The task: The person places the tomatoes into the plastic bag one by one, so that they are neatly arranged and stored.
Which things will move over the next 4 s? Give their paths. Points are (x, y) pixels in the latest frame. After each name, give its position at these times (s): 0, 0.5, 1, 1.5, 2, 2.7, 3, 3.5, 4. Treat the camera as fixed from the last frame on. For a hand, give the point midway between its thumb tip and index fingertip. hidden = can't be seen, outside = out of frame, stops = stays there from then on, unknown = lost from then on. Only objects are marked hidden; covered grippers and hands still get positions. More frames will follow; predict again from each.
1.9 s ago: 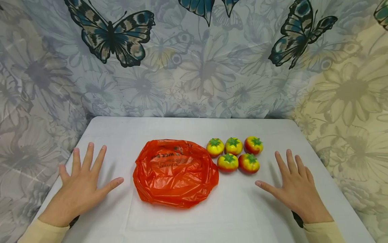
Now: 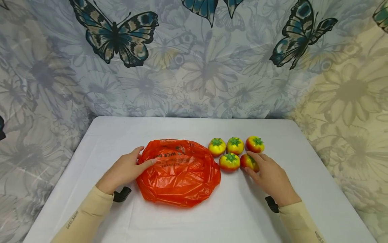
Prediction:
yellow-red tomato: (249, 163) (249, 156) (207, 143) (167, 149) (159, 156) (160, 156) stops
right hand: (252, 162) (252, 154) (209, 142) (168, 149) (160, 156) (160, 156) (160, 156) (179, 156) (225, 160)

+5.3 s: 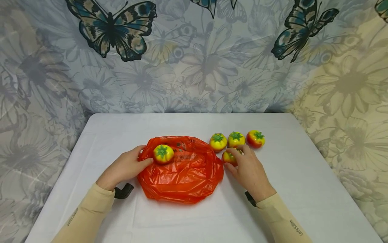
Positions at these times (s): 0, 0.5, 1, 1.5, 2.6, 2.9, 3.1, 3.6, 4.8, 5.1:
yellow-red tomato: (232, 157) (231, 157) (218, 144) (193, 143) (181, 151) stops
right hand: (232, 159) (233, 158) (218, 148) (192, 147) (181, 154) (181, 155) (182, 155) (182, 155) (254, 133) (258, 133)

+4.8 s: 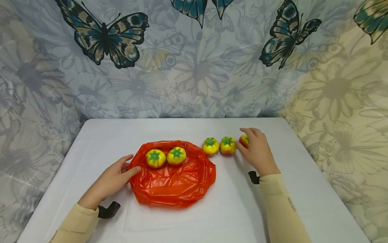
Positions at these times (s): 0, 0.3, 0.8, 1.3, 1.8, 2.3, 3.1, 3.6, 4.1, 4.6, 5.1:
yellow-red tomato: (246, 141) (246, 141) (247, 143) (246, 142) (248, 140) (236, 138) (179, 157) (159, 173) (153, 180) stops
right hand: (244, 137) (248, 137) (249, 139) (248, 140) (249, 138) (237, 137) (178, 159) (156, 178) (151, 184) stops

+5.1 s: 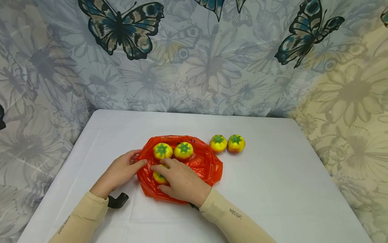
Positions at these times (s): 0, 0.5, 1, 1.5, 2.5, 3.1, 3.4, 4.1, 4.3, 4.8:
yellow-red tomato: (236, 144) (236, 144) (236, 144) (236, 144) (235, 143) (239, 140) (237, 139) (219, 144) (214, 146) (195, 162)
right hand: (159, 179) (180, 164) (218, 141) (235, 137) (236, 142) (240, 138) (239, 137) (218, 143) (212, 146) (193, 164)

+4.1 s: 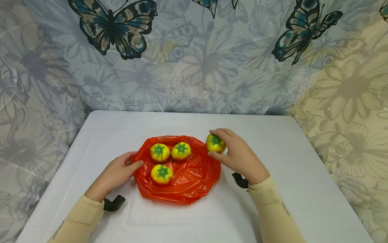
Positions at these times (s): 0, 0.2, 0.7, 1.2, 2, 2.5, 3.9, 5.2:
yellow-red tomato: (216, 144) (211, 146) (192, 163) (183, 175) stops
right hand: (215, 143) (209, 146) (189, 164) (181, 177) (181, 181) (181, 181) (217, 140) (218, 142)

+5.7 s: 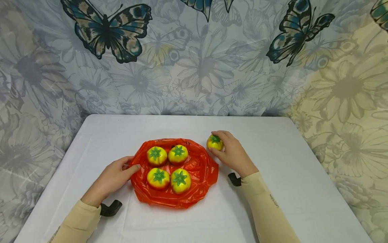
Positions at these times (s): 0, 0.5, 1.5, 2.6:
yellow-red tomato: (215, 143) (212, 143) (198, 152) (194, 160)
right hand: (216, 141) (213, 142) (198, 152) (194, 162)

